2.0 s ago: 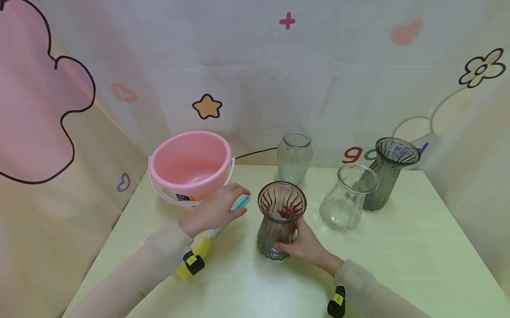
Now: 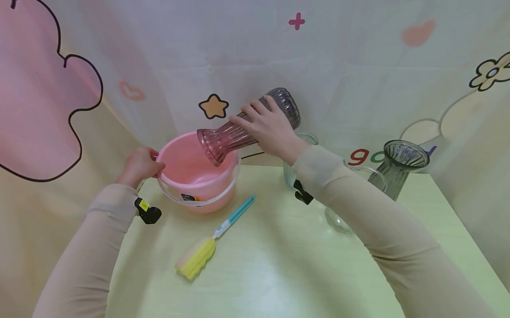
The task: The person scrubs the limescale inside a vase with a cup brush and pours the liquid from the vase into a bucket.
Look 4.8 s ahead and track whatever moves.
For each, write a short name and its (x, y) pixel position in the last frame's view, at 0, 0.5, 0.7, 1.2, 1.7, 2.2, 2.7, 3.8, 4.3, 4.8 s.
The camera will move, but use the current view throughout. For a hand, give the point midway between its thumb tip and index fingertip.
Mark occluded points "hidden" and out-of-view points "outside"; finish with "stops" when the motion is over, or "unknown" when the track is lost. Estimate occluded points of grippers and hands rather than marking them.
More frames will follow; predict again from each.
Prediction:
pink and gray ribbed glass vase: (249, 127) (246, 124) (246, 125) (240, 106) (250, 119) (264, 160) (271, 177) (261, 164) stops
left hand: (171, 161) (171, 162) (171, 162) (191, 141) (245, 138) (262, 168) (268, 180) (259, 168) (257, 190) (289, 183)
right hand: (246, 129) (242, 129) (242, 129) (250, 117) (255, 127) (267, 161) (273, 174) (267, 164) (281, 176) (309, 169)

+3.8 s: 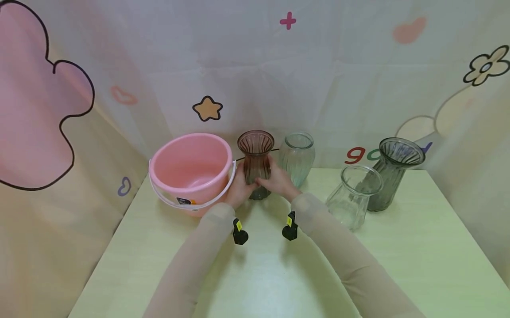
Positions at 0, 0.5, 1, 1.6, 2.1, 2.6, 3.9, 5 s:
pale green rounded glass vase: (296, 160) (296, 160) (296, 160) (298, 160) (296, 170) (296, 182) (290, 219) (290, 219)
left hand: (255, 170) (254, 192) (285, 184) (288, 162) (288, 167) (289, 180) (276, 212) (244, 204)
right hand: (263, 166) (278, 177) (305, 169) (307, 158) (306, 165) (305, 177) (297, 211) (295, 214)

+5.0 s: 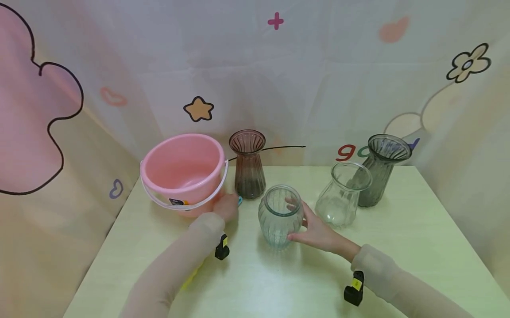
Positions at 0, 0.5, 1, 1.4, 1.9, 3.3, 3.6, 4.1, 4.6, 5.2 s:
yellow sponge cup brush with blue handle: (208, 241) (209, 238) (217, 203) (227, 142) (268, 160) (277, 214) (274, 192) (271, 195) (277, 220) (276, 200)
left hand: (238, 203) (243, 200) (237, 157) (216, 86) (260, 100) (277, 178) (273, 150) (270, 159) (281, 190) (274, 157)
right hand: (287, 212) (287, 214) (285, 217) (284, 219) (282, 222) (282, 223) stops

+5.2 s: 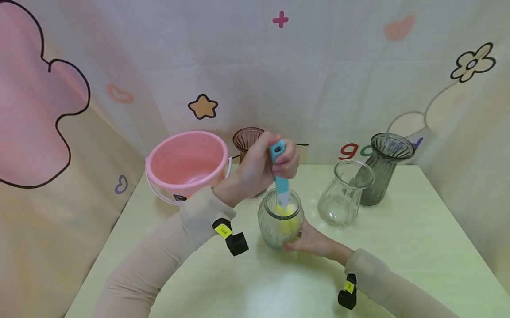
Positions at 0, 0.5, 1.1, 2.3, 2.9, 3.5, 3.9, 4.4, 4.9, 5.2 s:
yellow sponge cup brush with blue handle: (283, 192) (283, 207) (282, 199) (282, 208) (284, 195) (284, 211) (282, 210) (282, 191) (287, 216) (286, 219)
left hand: (278, 154) (284, 176) (279, 165) (283, 176) (283, 157) (290, 183) (285, 180) (281, 151) (295, 187) (294, 193)
right hand: (283, 224) (282, 222) (283, 228) (280, 230) (279, 229) (279, 231) (281, 232) (278, 233) stops

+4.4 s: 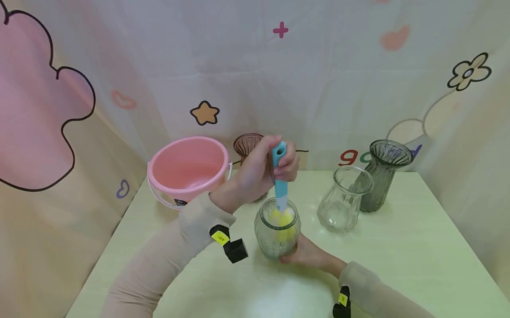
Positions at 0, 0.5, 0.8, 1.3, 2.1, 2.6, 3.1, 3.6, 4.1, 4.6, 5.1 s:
yellow sponge cup brush with blue handle: (281, 194) (286, 220) (285, 223) (283, 211) (280, 219) (277, 216) (280, 201) (280, 204) (281, 218) (283, 209) (284, 207)
left hand: (280, 155) (294, 192) (293, 197) (285, 181) (283, 190) (278, 187) (275, 165) (275, 170) (282, 189) (282, 174) (284, 172)

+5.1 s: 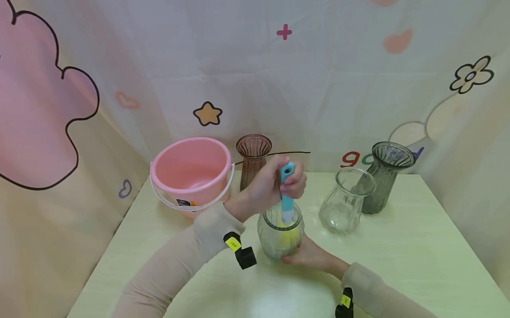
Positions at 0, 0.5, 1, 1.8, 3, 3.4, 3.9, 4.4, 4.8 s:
yellow sponge cup brush with blue handle: (287, 208) (284, 220) (285, 220) (285, 207) (282, 216) (283, 199) (283, 217) (279, 216) (280, 211)
left hand: (287, 172) (288, 189) (288, 191) (284, 171) (283, 183) (280, 161) (286, 186) (281, 185) (279, 176)

